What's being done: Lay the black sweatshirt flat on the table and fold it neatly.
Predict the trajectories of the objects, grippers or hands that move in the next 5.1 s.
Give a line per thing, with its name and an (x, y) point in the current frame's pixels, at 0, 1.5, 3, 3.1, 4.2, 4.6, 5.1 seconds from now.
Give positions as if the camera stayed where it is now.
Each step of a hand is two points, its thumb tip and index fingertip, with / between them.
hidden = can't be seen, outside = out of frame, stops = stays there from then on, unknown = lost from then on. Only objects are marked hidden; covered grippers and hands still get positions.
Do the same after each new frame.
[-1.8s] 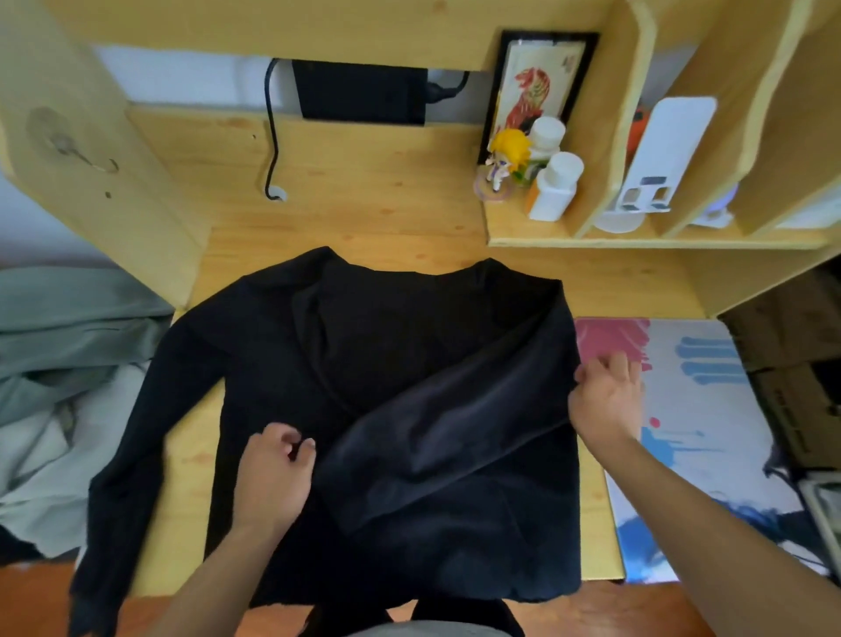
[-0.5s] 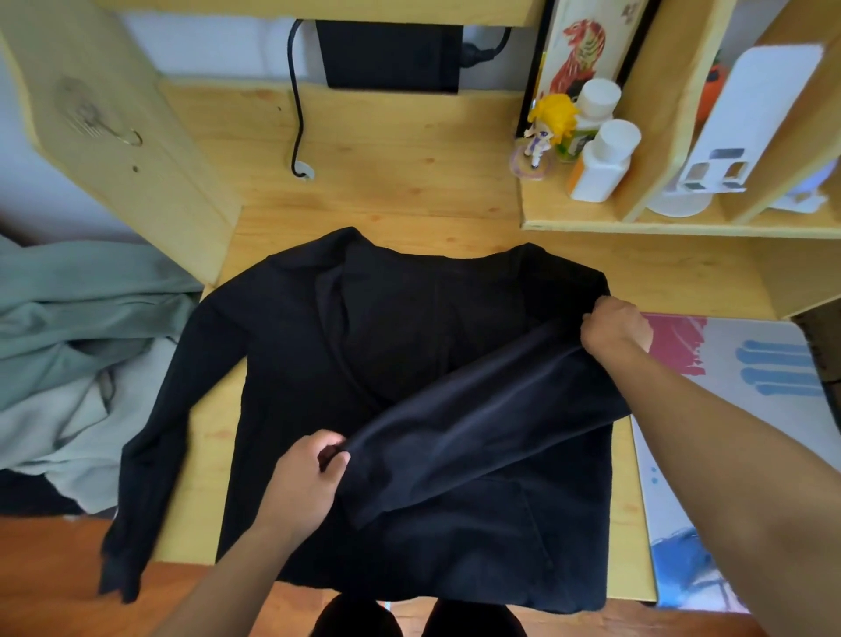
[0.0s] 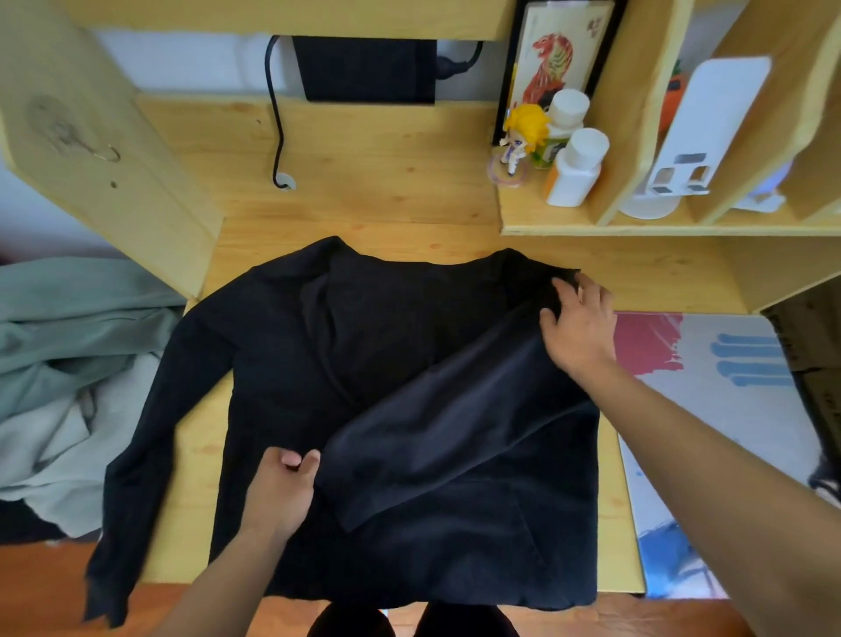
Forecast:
black sweatshirt: (414, 427) (415, 417) (245, 535) (194, 575) (53, 619) (131, 588) outside
left hand: (313, 449)/(304, 461) (403, 464)/(392, 418) outside outside outside outside outside
right hand: (547, 309)/(560, 279) (526, 316)/(548, 293) (107, 487)/(130, 427) outside outside outside outside

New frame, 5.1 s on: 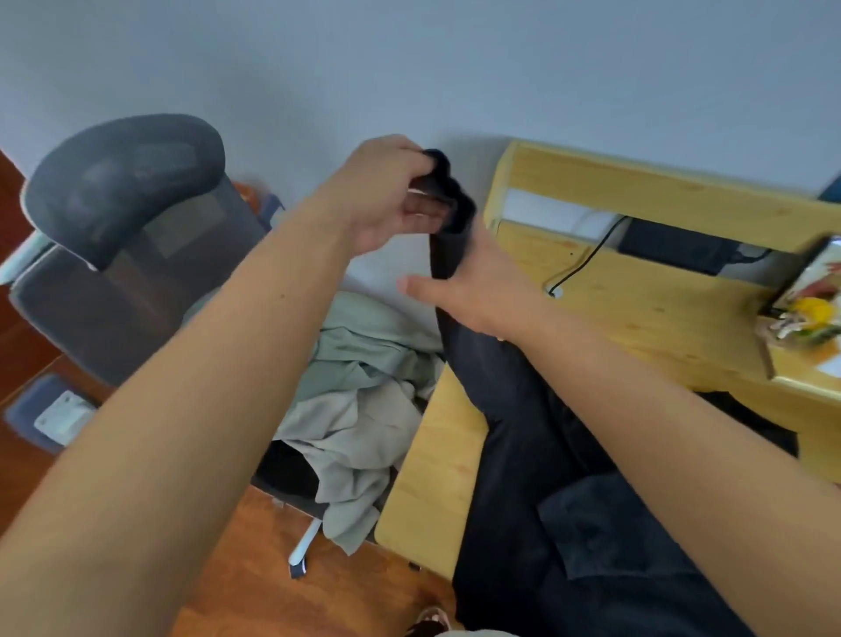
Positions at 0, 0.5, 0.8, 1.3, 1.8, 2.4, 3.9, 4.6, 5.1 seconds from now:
black sweatshirt: (605, 525) (647, 513) (629, 513) (620, 506) (641, 503) (629, 508) (614, 528) (656, 520) (642, 517)
left hand: (432, 172)/(436, 165) (523, 452)/(501, 409) (515, 445)/(506, 414) (506, 446)/(509, 419) (498, 432)/(510, 426) (547, 431)/(544, 397) (583, 487)/(586, 452) (517, 541)/(501, 504) (487, 579)/(474, 573)
right hand: (404, 275)/(449, 198) (814, 472)/(821, 445) (798, 610)/(825, 617) (713, 537)/(728, 505) (770, 539)/(761, 545) (681, 521)/(681, 485) (812, 555)/outside (678, 542)/(687, 505) outside

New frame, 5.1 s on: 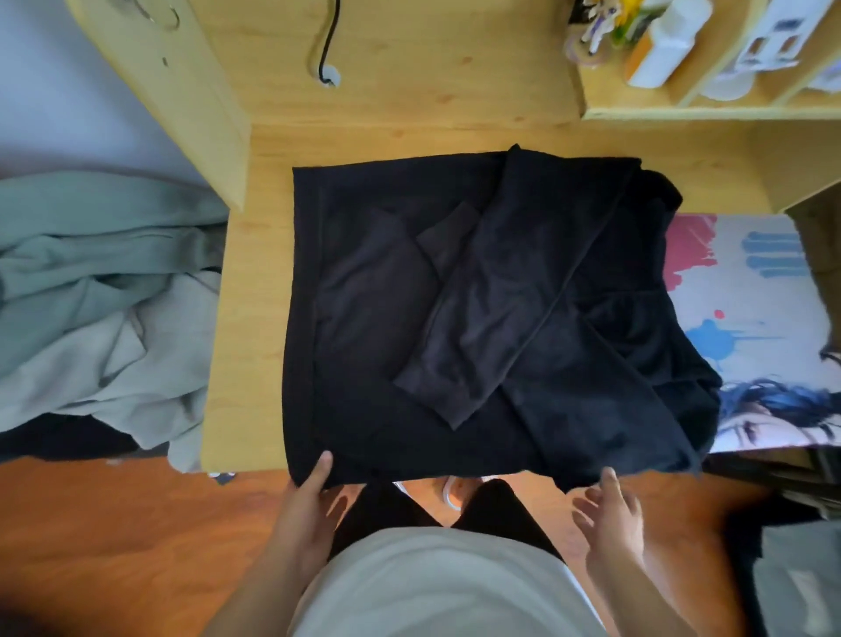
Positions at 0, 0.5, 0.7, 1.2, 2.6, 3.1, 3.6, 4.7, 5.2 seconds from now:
black sweatshirt: (486, 322) (490, 327) (481, 330) (486, 331) (512, 411) (466, 328) (467, 338) (470, 328) (471, 322)
left hand: (334, 455)/(328, 449) (336, 469)/(332, 461) (279, 480)/(269, 472) (304, 528)/(290, 494) (250, 567)/(256, 554) (300, 265)/(297, 265) (355, 287)/(339, 254) (315, 271)/(308, 269) (302, 234)/(296, 240)
right hand: (603, 470)/(593, 484) (649, 454)/(635, 443) (690, 444)/(684, 441) (679, 476)/(673, 465) (805, 523)/(793, 507) (643, 233)/(635, 246) (533, 267)/(533, 232) (532, 222)/(535, 222) (525, 221)/(528, 231)

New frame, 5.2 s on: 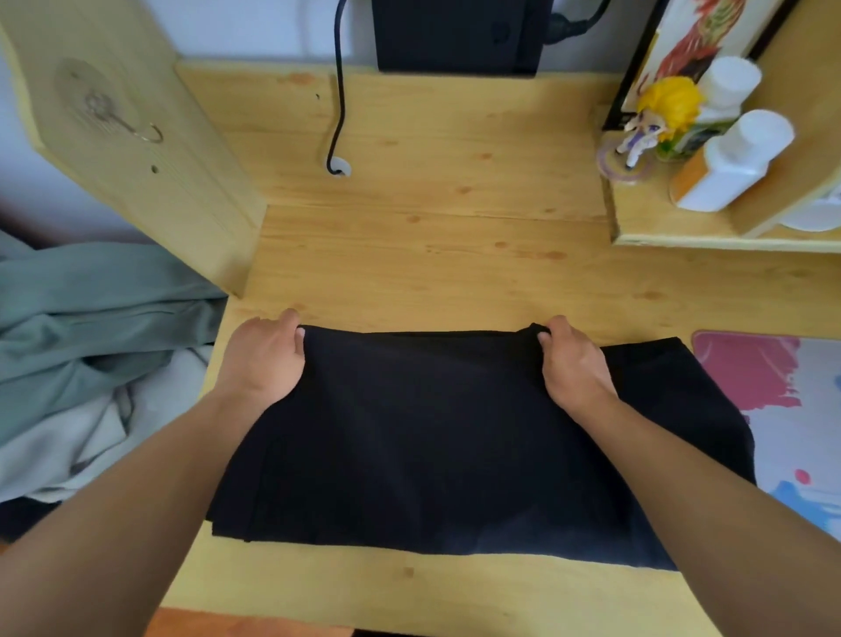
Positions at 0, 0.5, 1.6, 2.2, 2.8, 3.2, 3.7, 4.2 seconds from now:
black sweatshirt: (473, 447) (481, 440) (492, 436) (483, 439) (461, 443) (458, 437) (448, 426) (459, 423)
left hand: (290, 332)/(284, 338) (474, 397)/(470, 353) (476, 452)/(455, 403) (240, 512)/(207, 490) (197, 501)/(195, 509) (279, 465)/(265, 427) (310, 310)/(293, 322) (421, 385)/(409, 339)
right hand: (545, 333)/(550, 343) (545, 330)/(551, 337) (586, 426)/(602, 384) (521, 480)/(534, 435) (467, 553)/(462, 472) (463, 360)/(476, 328) (488, 320)/(498, 327) (503, 320)/(499, 314)

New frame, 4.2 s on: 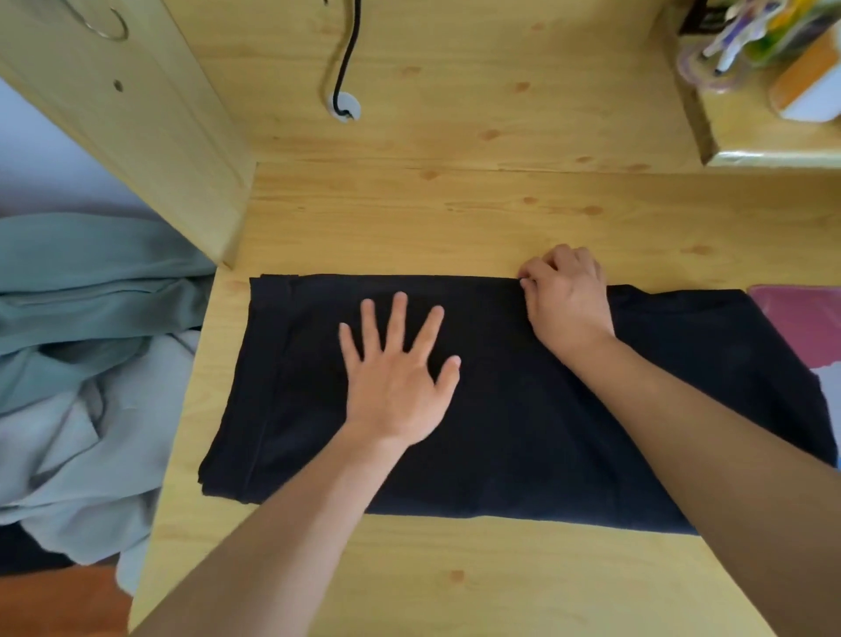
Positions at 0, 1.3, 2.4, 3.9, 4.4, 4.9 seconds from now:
black sweatshirt: (499, 401) (480, 467) (684, 457) (676, 524) (664, 525) outside
left hand: (455, 358)/(436, 307) (191, 506)/(211, 472) (539, 550)/(546, 488) (624, 508)/(588, 445) (550, 588)/(492, 529) (797, 615)/(758, 596)
right hand: (542, 281)/(536, 275) (416, 466)/(437, 414) (750, 405)/(723, 381) (687, 437)/(676, 378) (686, 454)/(724, 390) outside

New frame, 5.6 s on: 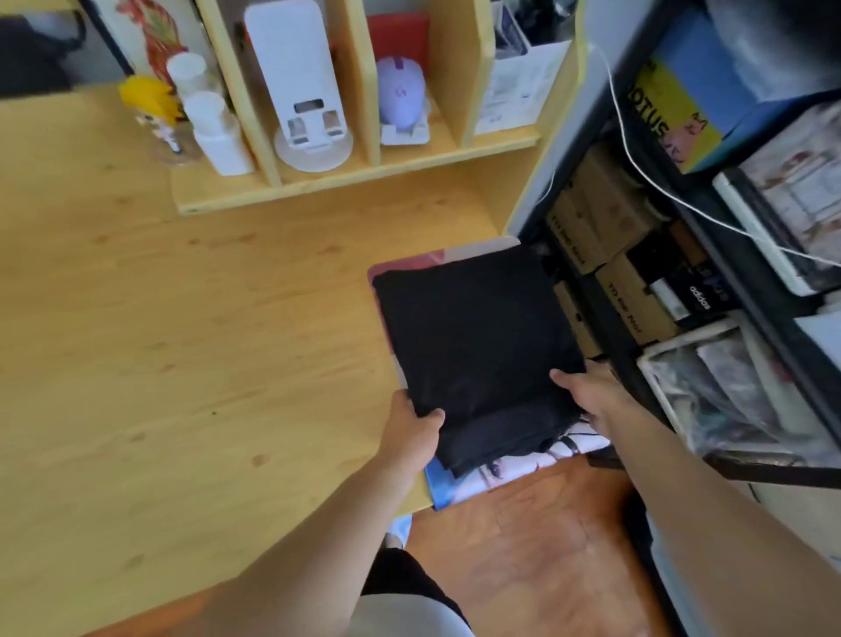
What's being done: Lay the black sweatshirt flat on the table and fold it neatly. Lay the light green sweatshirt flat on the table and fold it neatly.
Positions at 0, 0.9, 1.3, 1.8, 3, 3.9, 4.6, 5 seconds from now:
black sweatshirt: (480, 355) (434, 423) stops
left hand: (440, 410)/(423, 397) (125, 584)/(137, 568) outside outside unknown
right hand: (548, 372)/(552, 365) (342, 420)/(345, 373) outside outside unknown

